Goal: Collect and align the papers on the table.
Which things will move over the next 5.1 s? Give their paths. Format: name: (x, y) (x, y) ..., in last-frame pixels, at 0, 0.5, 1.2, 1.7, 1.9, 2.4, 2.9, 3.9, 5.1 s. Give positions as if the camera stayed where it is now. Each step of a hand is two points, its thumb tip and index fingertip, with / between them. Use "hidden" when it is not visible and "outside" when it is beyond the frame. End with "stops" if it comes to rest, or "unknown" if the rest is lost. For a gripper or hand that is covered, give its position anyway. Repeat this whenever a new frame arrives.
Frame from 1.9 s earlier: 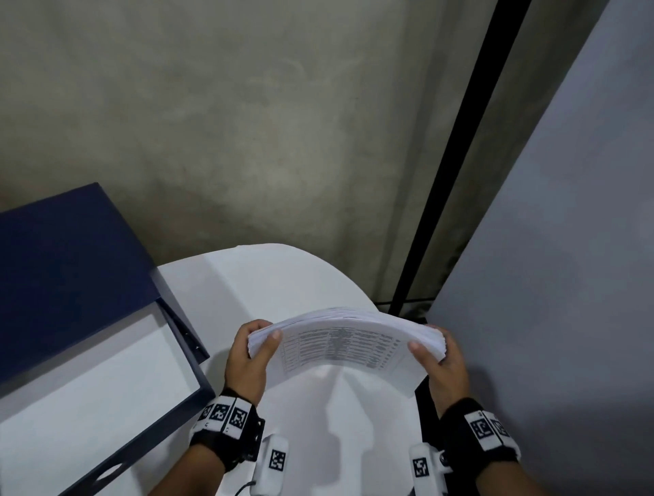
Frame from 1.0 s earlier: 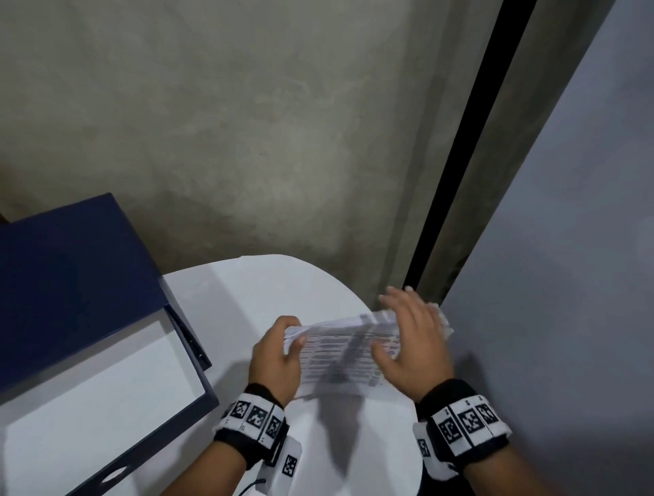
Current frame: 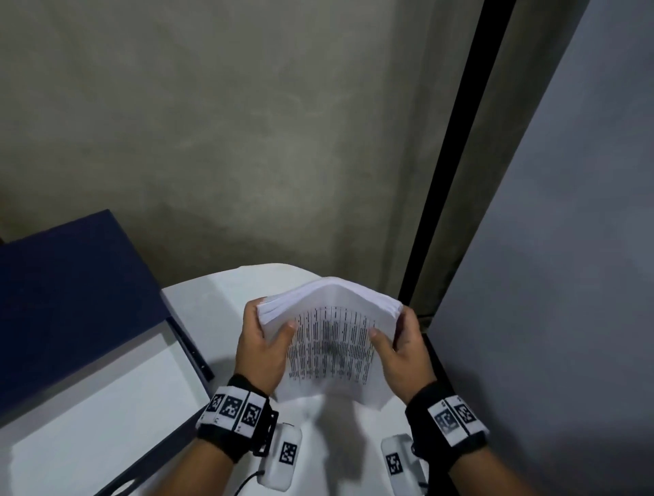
stack of printed white papers: (331, 339) (327, 343) (330, 340) (342, 334) (346, 330) (349, 331) (362, 352) (342, 349) (342, 337)
left hand: (292, 319)/(279, 307) (289, 319)/(269, 302) (295, 329)/(271, 298) (299, 331)/(295, 319) (301, 330)/(297, 321) (311, 330)/(268, 299) (320, 321)/(323, 308) (280, 360)/(275, 348) (321, 311)/(339, 291)
right hand: (372, 330)/(381, 306) (370, 335)/(384, 305) (370, 331)/(388, 303) (378, 334)/(386, 317) (387, 331)/(391, 319) (395, 328)/(394, 313) (395, 323)/(373, 307) (403, 361)/(407, 351) (354, 317)/(343, 290)

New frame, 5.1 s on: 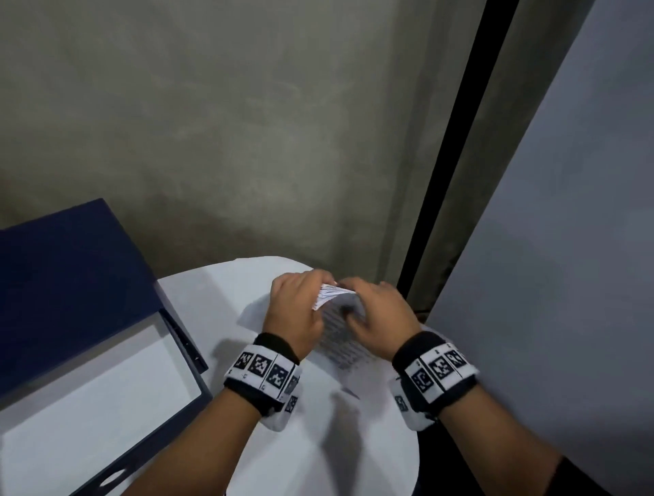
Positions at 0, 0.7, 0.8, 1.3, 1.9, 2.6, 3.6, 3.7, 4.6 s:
stack of printed white papers: (335, 332) (333, 328) (333, 330) (326, 331) (347, 311) (328, 338) (326, 327) (328, 328) (332, 336)
left hand: (315, 306)/(333, 286) (300, 311)/(286, 297) (297, 314)/(284, 302) (297, 320)/(287, 305) (294, 322)/(292, 304) (294, 322)/(287, 306) (290, 345)/(287, 325) (290, 354)/(289, 330) (294, 331)/(289, 317)
right hand: (348, 312)/(338, 285) (367, 322)/(377, 300) (370, 322)/(379, 302) (364, 308)/(386, 266) (270, 335)/(282, 280) (374, 306)/(377, 298) (365, 333)/(367, 320) (367, 339)/(370, 321) (367, 329)/(374, 312)

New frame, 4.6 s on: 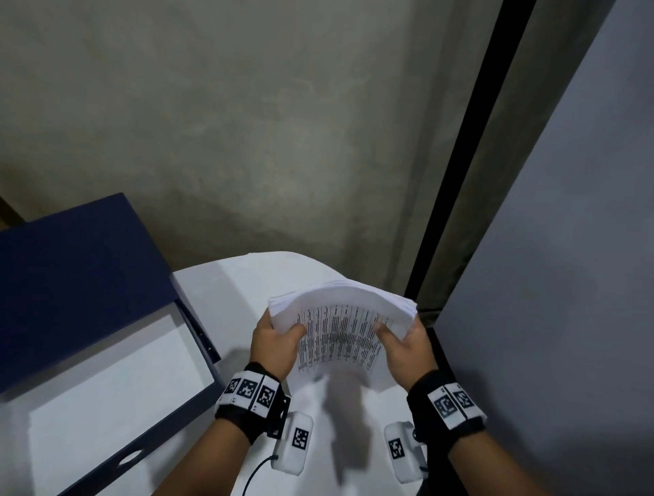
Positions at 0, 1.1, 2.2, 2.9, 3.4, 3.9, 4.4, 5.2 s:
stack of printed white papers: (341, 330) (340, 333) (331, 342) (341, 339) (370, 348) (395, 339) (343, 346) (341, 348)
left hand: (304, 324)/(299, 310) (305, 330)/(282, 298) (304, 373)/(295, 370) (296, 345)/(288, 332) (342, 328)/(342, 319) (313, 318)/(305, 306) (283, 353)/(272, 345) (271, 331)/(270, 334)
right hand: (377, 324)/(383, 308) (378, 334)/(395, 302) (367, 360)/(367, 345) (375, 336)/(391, 302) (392, 315)/(388, 303) (462, 313)/(465, 299) (402, 357)/(406, 345) (412, 328)/(415, 333)

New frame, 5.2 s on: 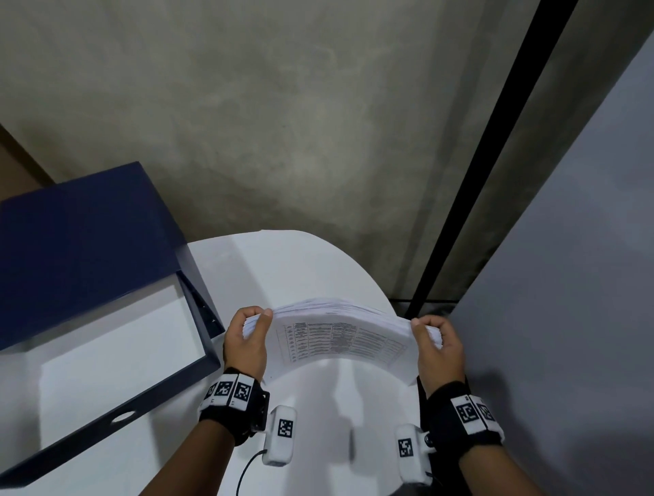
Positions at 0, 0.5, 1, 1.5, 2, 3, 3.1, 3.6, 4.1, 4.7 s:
stack of printed white papers: (337, 334) (353, 332) (355, 330) (358, 322) (337, 304) (313, 308) (313, 305) (309, 311) (309, 315) (312, 325)
left hand: (268, 310)/(267, 313) (277, 334)/(271, 320) (282, 337)/(274, 322) (284, 331)/(279, 322) (292, 273)/(233, 246) (272, 289)/(257, 271) (271, 285)/(259, 271) (259, 267)/(256, 263) (270, 295)/(245, 267) (272, 319)/(264, 299)
right hand: (414, 321)/(417, 326) (256, 365)/(261, 313) (270, 342)/(273, 304) (312, 340)/(305, 294) (375, 279)/(361, 268) (352, 297)/(366, 277) (354, 291)/(362, 276) (355, 271)/(360, 270) (346, 299)/(369, 269) (352, 318)/(361, 297)

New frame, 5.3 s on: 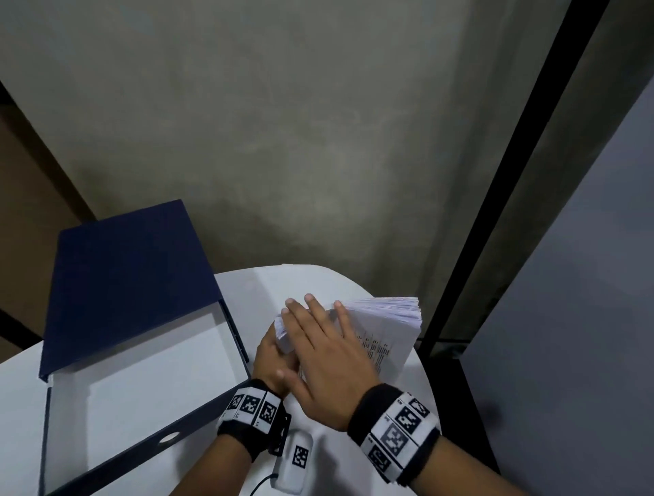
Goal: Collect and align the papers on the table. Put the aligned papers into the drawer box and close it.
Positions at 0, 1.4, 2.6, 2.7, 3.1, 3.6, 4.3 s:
stack of printed white papers: (363, 337) (347, 345) (351, 358) (352, 353) (348, 352) (357, 357) (245, 355)
left hand: (306, 333)/(308, 322) (316, 340)/(303, 324) (313, 324)/(306, 312) (313, 318)/(305, 307) (316, 338)/(310, 326) (319, 358)/(314, 343) (217, 454)/(220, 449)
right hand: (279, 362)/(288, 305) (382, 338)/(390, 320) (397, 324)/(397, 306) (396, 320)/(396, 300) (384, 348)/(399, 330) (395, 346)/(395, 330) (373, 353)/(367, 347)

